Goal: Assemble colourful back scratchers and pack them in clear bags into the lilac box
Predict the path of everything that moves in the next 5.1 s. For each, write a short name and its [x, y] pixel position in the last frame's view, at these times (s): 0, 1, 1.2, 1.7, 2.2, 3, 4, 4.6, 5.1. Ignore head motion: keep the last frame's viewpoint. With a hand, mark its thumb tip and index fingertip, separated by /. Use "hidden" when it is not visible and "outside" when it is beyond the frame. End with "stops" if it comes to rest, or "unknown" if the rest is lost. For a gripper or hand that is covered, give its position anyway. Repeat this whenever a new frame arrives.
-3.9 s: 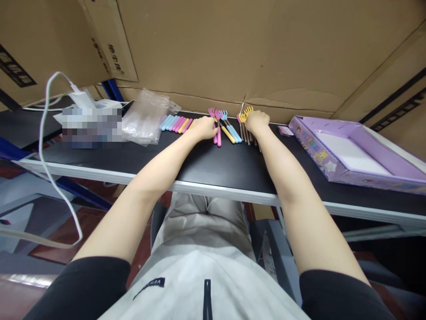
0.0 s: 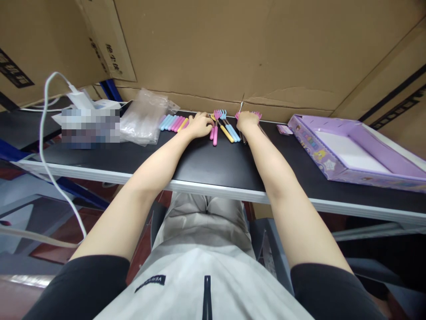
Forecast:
pink-claw back scratcher shaft: [216, 119] [217, 118] [227, 109] [240, 97] [242, 93] [256, 116] [250, 118] stops
pink handle grip: [216, 136] [210, 138] [204, 132] [221, 117] [226, 112] [208, 114] hidden [203, 127] [203, 127]
yellow-claw back scratcher shaft: [214, 119] [214, 119] [214, 119] [214, 119] [214, 119] [214, 119] [214, 119] [217, 117] [232, 105]
yellow handle grip: [227, 133] [227, 133] [227, 133] [227, 133] [227, 133] [227, 133] [227, 133] [210, 137] [213, 126]
left hand: [209, 127]/[214, 128] [205, 124]/[206, 127] [209, 116]/[209, 123] [222, 119]/[220, 120] [227, 115]/[222, 122] [206, 122]/[207, 112] [204, 127]/[206, 125] [206, 128]/[203, 120] [206, 125]/[202, 119]
right hand: [240, 122]/[239, 119] [212, 125]/[212, 129] [214, 118]/[213, 121] [224, 110]/[224, 115] [234, 106]/[230, 109] [257, 121]/[247, 121] unknown

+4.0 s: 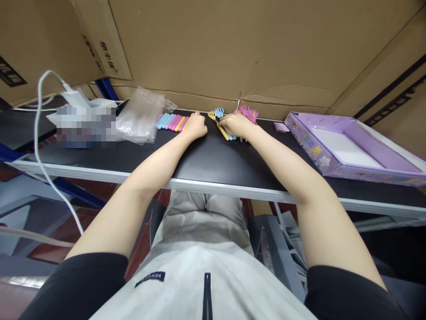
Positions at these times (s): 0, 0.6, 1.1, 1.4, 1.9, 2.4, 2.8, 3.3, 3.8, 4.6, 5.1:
yellow-claw back scratcher shaft: [214, 117] [215, 115] [229, 103] [242, 109] [240, 111] [243, 105] [275, 105] [256, 107] [250, 114] [244, 122] [245, 119]
yellow handle grip: [224, 132] [207, 134] [209, 123] [211, 124] [220, 122] [226, 116] [204, 103] [177, 113] [176, 113] [175, 114] [171, 119]
left hand: [202, 125]/[203, 124] [204, 126]/[200, 118] [203, 123]/[200, 117] [204, 109]/[205, 117] [220, 122]/[216, 126] [224, 119]/[219, 122] [206, 106]/[199, 113] [179, 113]/[171, 112] [177, 114]/[170, 110] [176, 115]/[170, 112] [205, 127]/[205, 125]

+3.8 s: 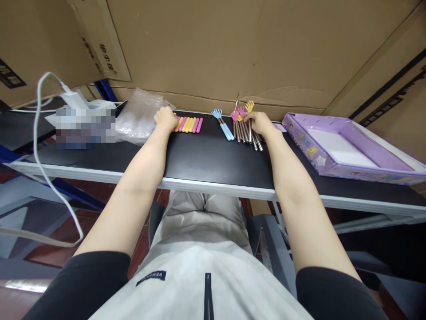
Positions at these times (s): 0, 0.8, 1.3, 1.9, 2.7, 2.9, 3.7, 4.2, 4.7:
yellow-claw back scratcher shaft: [248, 115] [241, 122] stops
blue-claw back scratcher shaft: [217, 116] [217, 116] [217, 116] [217, 116] [214, 119] [222, 109] [240, 105] [242, 101] [238, 85]
blue handle grip: [226, 132] [226, 132] [226, 132] [226, 132] [213, 131] [215, 122] [224, 119] [225, 113] [217, 101]
left hand: [176, 115]/[169, 111] [174, 116]/[169, 113] [204, 127]/[204, 126] [203, 129]/[203, 127] [216, 134]/[214, 130] [215, 128]/[215, 124] [222, 122]/[219, 126] [222, 117]/[218, 119] [213, 107]/[209, 111]
right hand: [250, 121]/[240, 123] [246, 119]/[238, 119] [230, 127]/[223, 127] [228, 130]/[219, 131] [225, 128]/[216, 128] [226, 120]/[217, 114] [229, 115]/[224, 117] [231, 108]/[226, 111] [221, 94]/[220, 99]

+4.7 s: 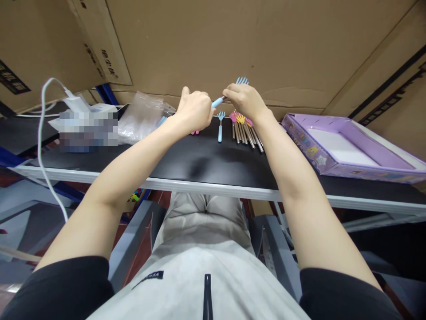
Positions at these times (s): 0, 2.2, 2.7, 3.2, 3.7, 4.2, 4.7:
blue-claw back scratcher shaft: [237, 87] [261, 107] [243, 123] [242, 118] hidden hidden hidden
blue handle grip: [217, 103] [167, 123] stops
blue-claw back scratcher shaft: [221, 118] [221, 118] [221, 118] [220, 119] [245, 103] [240, 102] [240, 97]
blue handle grip: [220, 134] [220, 134] [220, 134] [215, 130] [226, 120] [225, 118] [225, 113]
left hand: [213, 109]/[209, 113] [101, 88]/[98, 84] [206, 121]/[209, 122] [217, 136]/[211, 134] [221, 127]/[220, 125] [224, 122]/[221, 123] [220, 120]/[217, 120]
right hand: [221, 96]/[219, 101] [258, 114]/[247, 111] [244, 125]/[236, 128] [239, 128]/[235, 129] [234, 112]/[224, 109] [228, 111]/[220, 114] [233, 103]/[225, 109]

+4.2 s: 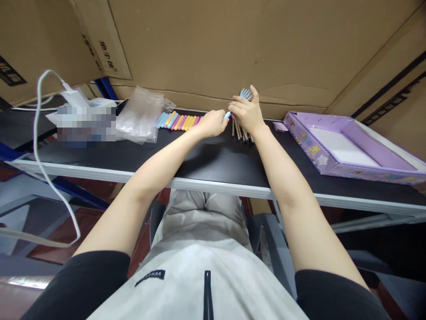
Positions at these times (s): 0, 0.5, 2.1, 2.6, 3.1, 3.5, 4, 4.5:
blue-claw back scratcher shaft: [242, 99] [243, 94] [244, 123] stops
blue handle grip: [227, 116] [227, 110] [205, 125] stops
bunch of metal claw shafts: [242, 130] [242, 130] [242, 130] [242, 130] [242, 130] [242, 130] [251, 127] [250, 127]
left hand: [225, 119]/[223, 121] [222, 117]/[219, 117] [178, 92]/[181, 94] [186, 94]/[186, 99] [198, 112]/[201, 114] [204, 125]/[203, 125] [206, 130]/[202, 127] [204, 129]/[202, 129]
right hand: [230, 108]/[222, 111] [235, 100]/[226, 106] [266, 98]/[259, 92] unknown

